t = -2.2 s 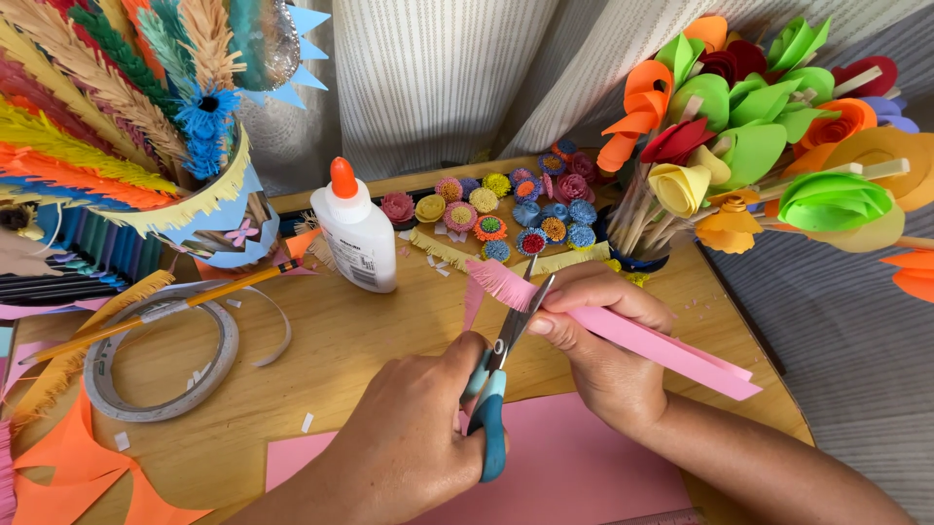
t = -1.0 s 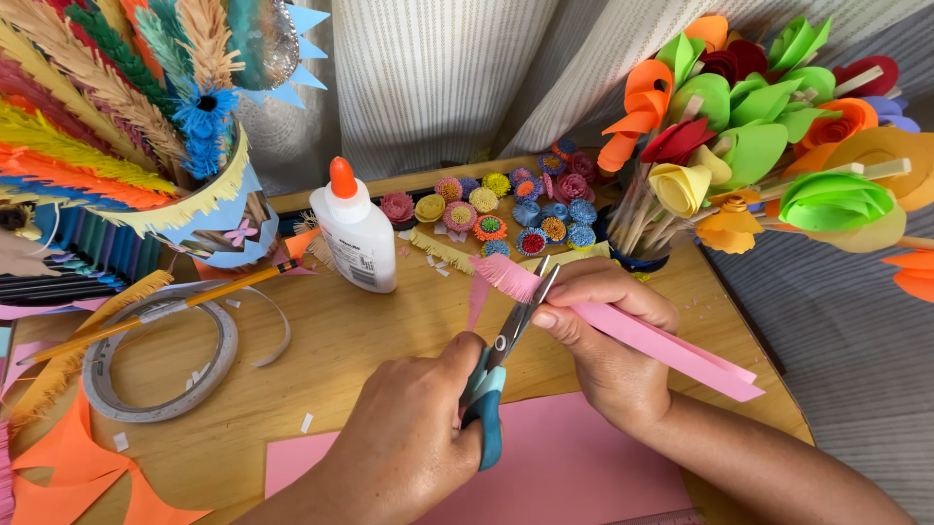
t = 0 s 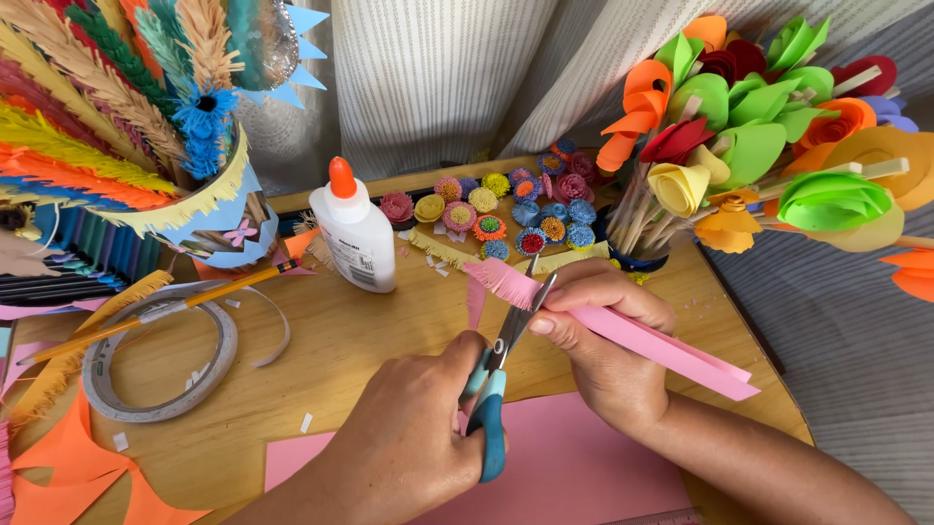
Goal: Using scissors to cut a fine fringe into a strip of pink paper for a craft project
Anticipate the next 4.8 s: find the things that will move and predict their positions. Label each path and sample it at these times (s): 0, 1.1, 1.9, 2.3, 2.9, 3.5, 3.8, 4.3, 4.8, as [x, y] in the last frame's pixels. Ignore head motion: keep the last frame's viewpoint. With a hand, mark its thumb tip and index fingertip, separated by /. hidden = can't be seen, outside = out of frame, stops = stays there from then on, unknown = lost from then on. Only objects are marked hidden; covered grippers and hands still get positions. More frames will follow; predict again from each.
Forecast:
teal-handled scissors: [493, 362] [496, 362] [494, 363] [495, 360] [495, 356] [489, 363] [461, 409] [449, 427] [449, 427]
fringed pink paper strip: [579, 314] [576, 314] [576, 315] [577, 312] [579, 298] [579, 273] [571, 266] [559, 291] [545, 293]
left hand: [479, 428]/[480, 394] [482, 428]/[483, 401] [477, 429]/[479, 396] [483, 430]/[479, 397] [461, 417]/[471, 387] [459, 431]/[467, 385] [425, 445]/[426, 403] [450, 367]/[445, 387] [445, 346]/[465, 349]
right hand: [534, 324]/[555, 309] [533, 325]/[551, 309] [532, 326]/[551, 309] [533, 326]/[554, 308] [559, 298]/[554, 284] [561, 277]/[566, 261] [553, 268]/[553, 251] [542, 314]/[535, 296] [552, 297]/[544, 282]

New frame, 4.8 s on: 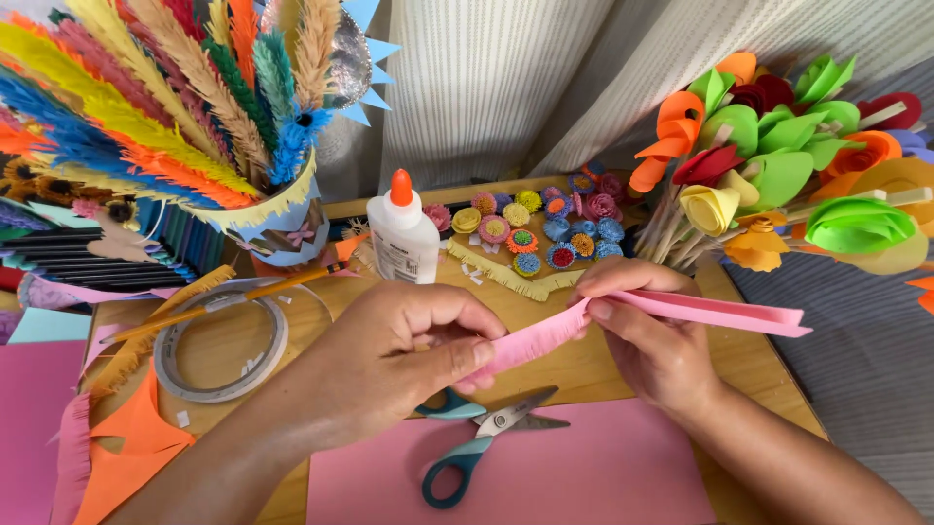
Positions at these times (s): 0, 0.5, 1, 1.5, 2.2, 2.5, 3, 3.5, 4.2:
teal-handled scissors: [485, 429] [485, 429] [485, 429] [485, 429] [496, 428] [492, 427] [510, 422] [529, 366] [530, 373]
fringed pink paper strip: [587, 305] [602, 290] [603, 275] [584, 279] [571, 288] [579, 282] [597, 267] [613, 272] [595, 291]
left hand: [493, 348]/[509, 353] [410, 351]/[477, 330] [388, 314]/[428, 294] [432, 314]/[418, 308] [460, 442]/[463, 444] [453, 439]/[455, 446] [487, 494]/[464, 434] [517, 428]/[508, 407] [521, 435]/[511, 407]
right hand: [591, 309]/[585, 295] [619, 287]/[613, 272] [637, 268]/[632, 257] [599, 287]/[595, 269] [568, 296]/[568, 284] [575, 291]/[574, 278] [596, 275]/[602, 262] [608, 281]/[626, 276] [589, 300]/[595, 292]

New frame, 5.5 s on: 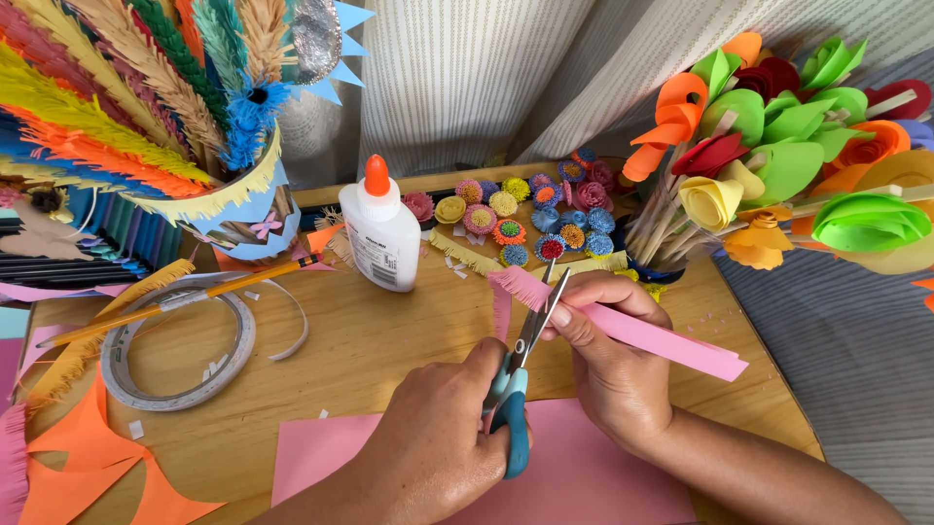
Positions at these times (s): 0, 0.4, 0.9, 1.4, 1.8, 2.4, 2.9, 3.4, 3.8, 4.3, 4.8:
right hand: [555, 315]/[570, 307] [558, 313]/[573, 305] [562, 317]/[580, 304] [563, 315]/[581, 302] [563, 322]/[581, 313] stops

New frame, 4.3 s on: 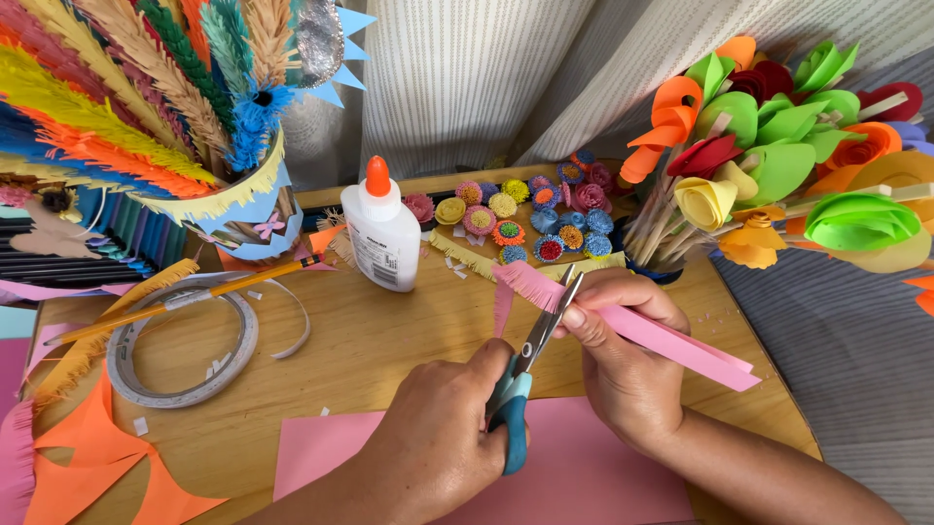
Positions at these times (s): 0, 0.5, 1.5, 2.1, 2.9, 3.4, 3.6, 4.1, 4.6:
left hand: [506, 422]/[507, 392] [494, 421]/[502, 386] [502, 428]/[505, 397] [499, 422]/[497, 395] [502, 428]/[505, 396] [503, 427]/[507, 398] [485, 418]/[491, 387] [493, 427]/[495, 392] [498, 431]/[495, 397]

